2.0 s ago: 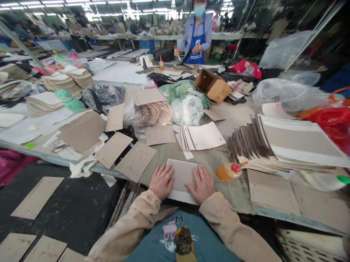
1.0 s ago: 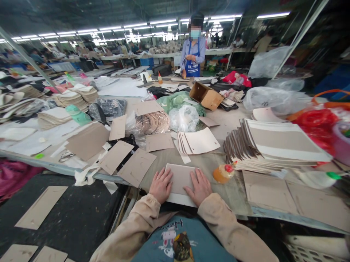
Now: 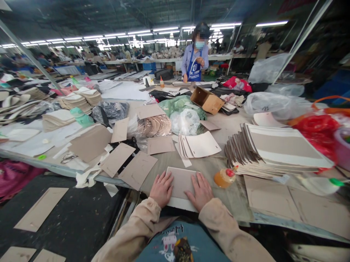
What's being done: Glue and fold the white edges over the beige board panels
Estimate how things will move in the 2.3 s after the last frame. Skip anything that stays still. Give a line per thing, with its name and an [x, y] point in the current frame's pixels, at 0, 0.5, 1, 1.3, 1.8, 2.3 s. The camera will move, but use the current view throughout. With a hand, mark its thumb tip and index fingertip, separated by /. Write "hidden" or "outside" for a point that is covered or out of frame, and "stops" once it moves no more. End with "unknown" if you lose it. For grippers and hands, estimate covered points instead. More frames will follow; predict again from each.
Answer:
left hand: [171, 186]/[174, 178] [171, 186]/[174, 177] [171, 186]/[174, 178] [171, 186]/[174, 178] [170, 176]/[166, 168] [167, 181]/[163, 173]
right hand: [187, 190]/[193, 176] [187, 190]/[192, 177] [188, 190]/[193, 176] [188, 190]/[192, 176] [188, 190]/[192, 176] [201, 186]/[202, 174]

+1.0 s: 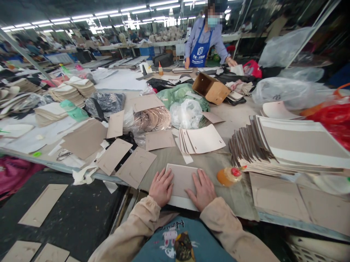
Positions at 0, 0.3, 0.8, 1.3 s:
left hand: [171, 185]/[174, 175] [171, 184]/[174, 175] [170, 174]/[166, 165] [165, 182]/[162, 172]
right hand: [188, 188]/[194, 174] [189, 188]/[194, 173] [188, 188]/[193, 174] [203, 186]/[204, 172]

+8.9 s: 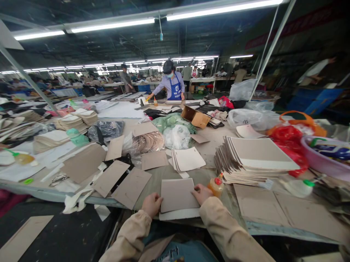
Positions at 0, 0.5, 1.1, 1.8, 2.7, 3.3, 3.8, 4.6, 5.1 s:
beige board panel: [178, 194] [179, 195] [178, 194] [178, 194] hidden hidden [177, 192] [176, 202] [177, 219]
white backing sheet: [179, 199] [179, 199] [179, 199] [179, 199] hidden hidden [194, 205] [157, 216] [156, 224]

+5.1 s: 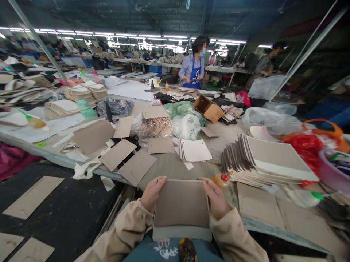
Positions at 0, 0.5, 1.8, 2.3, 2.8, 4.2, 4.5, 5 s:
right hand: [203, 182]/[198, 181] [199, 182]/[196, 185] [197, 230]/[198, 189] [202, 227]/[201, 201] [203, 224]/[205, 201] [202, 188]/[201, 181] [199, 190]/[199, 183] [201, 189]/[200, 185]

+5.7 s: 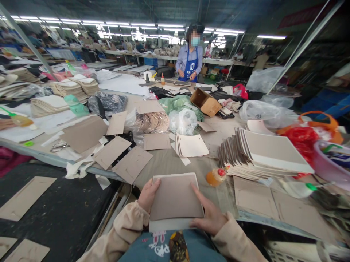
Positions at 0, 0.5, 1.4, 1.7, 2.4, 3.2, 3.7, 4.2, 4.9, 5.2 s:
left hand: [162, 179]/[163, 181] [163, 179]/[164, 181] [163, 182]/[164, 182] [163, 182]/[164, 183] [164, 182]/[163, 183] [163, 183]/[163, 183] [164, 184]/[163, 184] [165, 185]/[164, 184] stops
right hand: [190, 220]/[194, 183] [192, 220]/[193, 191] [196, 213]/[197, 188] [196, 204]/[196, 187] [193, 203]/[194, 188] [192, 202]/[193, 188] [192, 203]/[193, 189] [193, 203]/[194, 189] [191, 204]/[191, 191] [190, 205]/[190, 191]

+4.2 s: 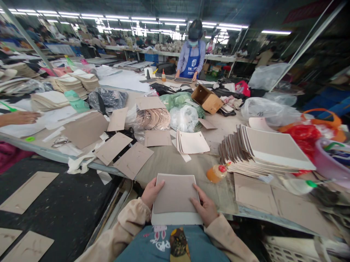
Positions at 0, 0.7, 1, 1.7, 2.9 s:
beige board panel: [176, 194] [175, 195] [175, 196] [175, 198] [181, 188]
white backing sheet: [176, 199] [175, 200] [175, 200] [175, 202] [181, 193]
left hand: [166, 181]/[165, 180] [165, 182]/[164, 182] [165, 183]/[164, 182] [165, 185]/[164, 184] [168, 203]/[159, 171]

